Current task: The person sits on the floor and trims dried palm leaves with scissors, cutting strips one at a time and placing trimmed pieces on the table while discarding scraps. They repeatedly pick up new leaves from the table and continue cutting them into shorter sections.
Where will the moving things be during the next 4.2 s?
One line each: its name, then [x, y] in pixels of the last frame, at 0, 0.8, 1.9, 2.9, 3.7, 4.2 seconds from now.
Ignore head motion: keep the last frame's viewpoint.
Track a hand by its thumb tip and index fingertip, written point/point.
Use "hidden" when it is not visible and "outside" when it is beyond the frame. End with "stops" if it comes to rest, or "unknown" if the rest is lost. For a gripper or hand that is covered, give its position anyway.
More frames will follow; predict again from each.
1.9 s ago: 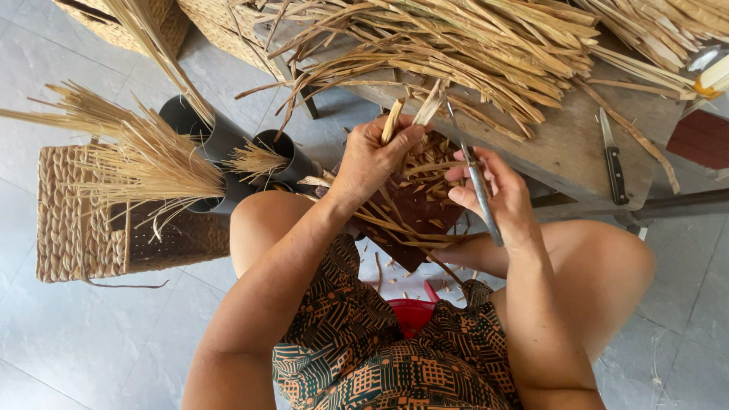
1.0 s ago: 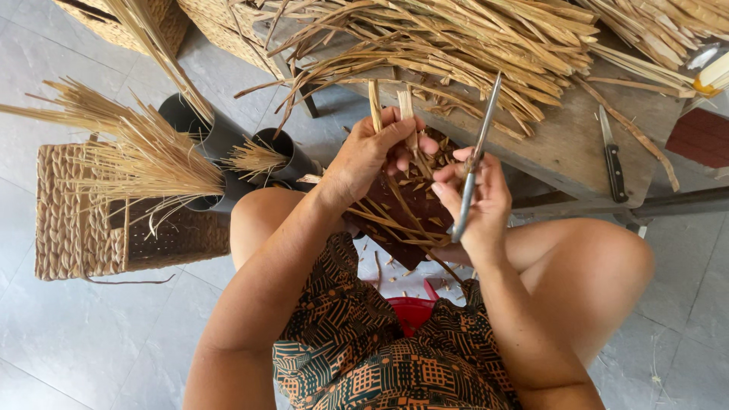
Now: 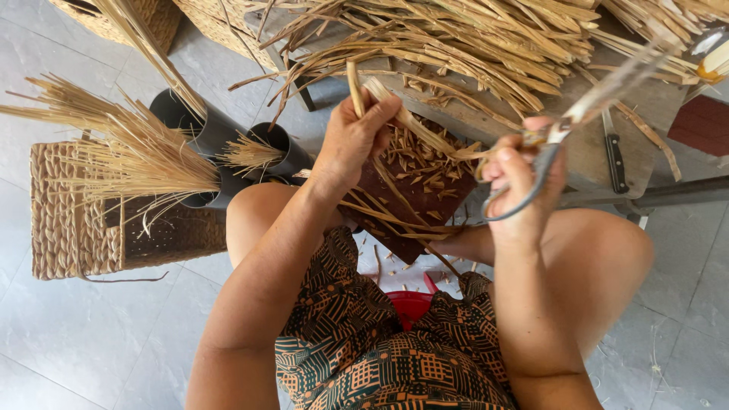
metal scissors: [558, 132] [502, 153] [469, 154] [549, 143] [533, 151] [459, 170]
bunch of dried leaf strips: [385, 125] [405, 125] [405, 135] [442, 175] [434, 162] [413, 146]
left hand: [393, 101]/[394, 114] [416, 105]/[427, 99] [422, 116]/[443, 114] [467, 172]/[469, 164] [459, 165]/[454, 159] [439, 141]/[437, 138]
right hand: [504, 153]/[533, 124] [467, 177]/[489, 150] [439, 191]/[438, 162] [486, 162]/[517, 131] [469, 167]/[505, 128] [428, 195]/[452, 144]

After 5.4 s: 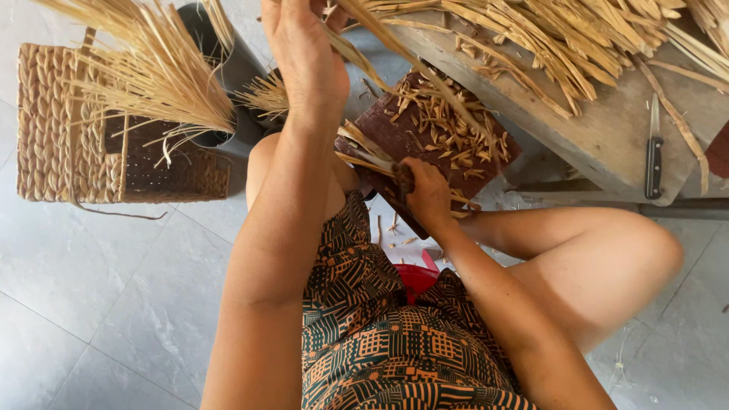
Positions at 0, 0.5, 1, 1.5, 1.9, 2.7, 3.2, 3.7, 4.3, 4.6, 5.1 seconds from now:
metal scissors: [399, 174] [443, 188] [575, 158] [539, 145] [530, 142] [562, 149] [401, 173] [428, 209] [554, 143] [536, 139] [608, 136]
bunch of dried leaf strips: [355, 48] [344, 35] [419, 70] [436, 85] [461, 113] [447, 87] [375, 48] [362, 53] [465, 88] [464, 76] [476, 100]
narrow dried leaf strip: [382, 166] [397, 174] [513, 95] [493, 128] [494, 159] [479, 127] [407, 103] hidden hidden hidden hidden
wide dried leaf strip: hidden hidden hidden hidden hidden hidden [379, 156] [389, 191] [508, 135] [497, 130] [484, 151]
left hand: outside outside [461, 32]/[472, 11] [492, 66]/[500, 57] [513, 118]/[512, 119] [491, 65]/[499, 68] outside outside [498, 64]/[521, 47] [494, 72]/[498, 79] [503, 119]/[504, 107]
right hand: [406, 180]/[402, 158] [450, 195]/[443, 171] [522, 173]/[552, 149] [495, 165]/[532, 124] [488, 160]/[524, 114] [501, 165]/[529, 147] [401, 178]/[404, 154] [426, 219]/[421, 196] [519, 183]/[519, 150] [499, 168]/[501, 144] [548, 154]/[572, 127]

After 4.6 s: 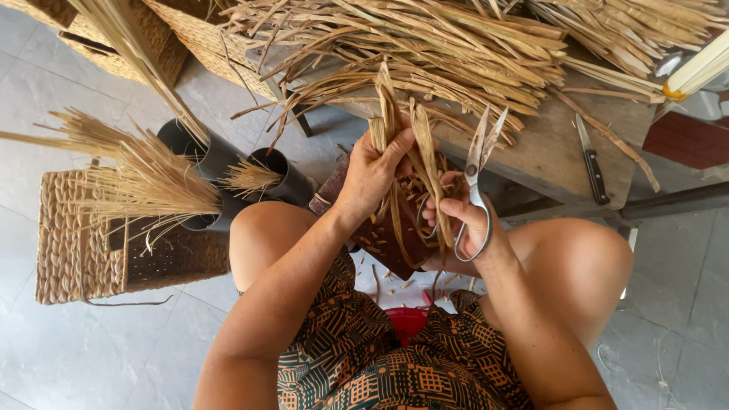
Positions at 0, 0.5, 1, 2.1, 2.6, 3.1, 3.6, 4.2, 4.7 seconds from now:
metal scissors: [472, 173] [522, 161] [470, 202] [542, 153] [527, 154] [465, 191] [448, 191] [463, 189] [419, 186]
bunch of dried leaf strips: [390, 137] [406, 153] [399, 162] [437, 200] [426, 186] [393, 166] [406, 173] [398, 171] [376, 164]
wide dried leaf strip: [432, 173] [422, 193] [398, 200] hidden hidden hidden hidden hidden hidden
left hand: [411, 130]/[419, 134] [431, 164]/[431, 154] [422, 169]/[423, 161] [434, 217]/[455, 179] [443, 191]/[448, 178] [420, 166]/[422, 160] [433, 170]/[434, 168] [411, 145]/[420, 136] [363, 120]/[383, 130]
right hand: [446, 204]/[446, 183] [477, 186]/[492, 160] [447, 225]/[452, 198] [495, 176]/[515, 151] [481, 178]/[499, 154] [440, 219]/[457, 183] [419, 211]/[448, 179] [435, 208]/[449, 186] [402, 219]/[426, 181]

